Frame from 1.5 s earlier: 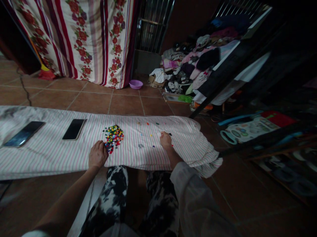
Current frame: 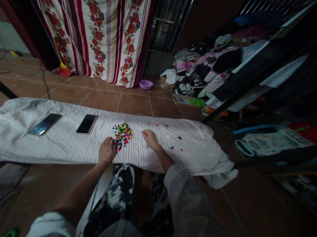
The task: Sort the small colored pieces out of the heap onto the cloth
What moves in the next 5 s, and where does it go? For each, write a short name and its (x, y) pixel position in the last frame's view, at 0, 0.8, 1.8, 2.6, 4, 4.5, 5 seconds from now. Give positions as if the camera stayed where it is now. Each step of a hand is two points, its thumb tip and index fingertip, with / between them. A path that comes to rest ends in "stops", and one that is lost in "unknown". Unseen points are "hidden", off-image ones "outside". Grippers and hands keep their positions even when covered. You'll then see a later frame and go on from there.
small yellow piece: hidden hidden (126, 131) (160, 136) stops
right hand: (144, 133)/(141, 133) (129, 133)/(127, 134) (127, 133)/(126, 133) (161, 137)/(158, 135) (159, 138)/(157, 137) (159, 138)/(156, 136) (158, 137)/(157, 133)

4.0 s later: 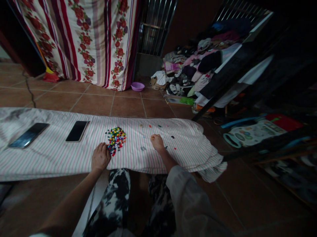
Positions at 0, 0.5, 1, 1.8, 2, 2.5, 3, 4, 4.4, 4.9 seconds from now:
small tan piece: hidden hidden hidden hidden hidden (119, 140) (123, 141) (124, 146) stops
left hand: (108, 150)/(108, 146) (108, 150)/(109, 146) (108, 150)/(109, 146) (107, 150)/(109, 146) (107, 150)/(109, 146) (108, 150)/(109, 146) (108, 151)/(110, 147) (107, 149)/(108, 146) (114, 158)/(103, 147) (115, 145)/(111, 136)
right hand: (152, 139)/(151, 138) (152, 139)/(150, 137) (152, 138)/(150, 134) (119, 143)/(117, 141) (119, 143)/(117, 142) (120, 141)/(118, 141) (123, 142)/(121, 142) (125, 148)/(122, 147) stops

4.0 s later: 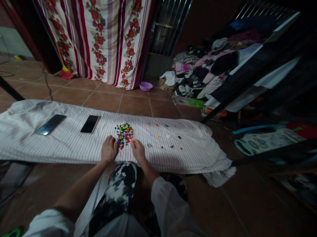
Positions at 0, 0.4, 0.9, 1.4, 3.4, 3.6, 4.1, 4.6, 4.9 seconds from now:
small tan piece: (132, 142) (132, 142) (131, 141) (132, 141) (148, 126) (150, 125) stops
left hand: (116, 142)/(116, 139) (122, 151)/(112, 141) (123, 139)/(120, 131) (121, 144)/(118, 137) (114, 144)/(115, 139) stops
right hand: (132, 143)/(130, 142) (132, 143)/(130, 142) (132, 143)/(131, 142) (132, 142)/(130, 142) (148, 128)/(147, 127) (150, 127)/(150, 126) (152, 125)/(151, 124) stops

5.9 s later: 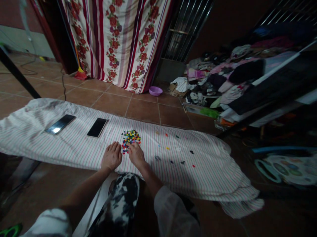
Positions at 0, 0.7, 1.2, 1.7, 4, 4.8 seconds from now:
right hand: (130, 149)/(126, 144) (137, 156)/(132, 152) (129, 148)/(125, 145) (122, 147)/(120, 148) (155, 137)/(157, 138) (160, 135)/(161, 134)

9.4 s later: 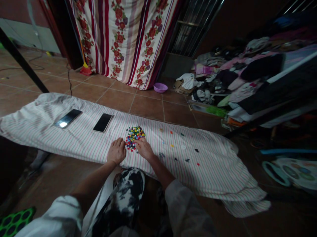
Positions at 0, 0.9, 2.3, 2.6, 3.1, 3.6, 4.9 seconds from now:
right hand: (136, 144)/(134, 141) (134, 139)/(132, 137) stops

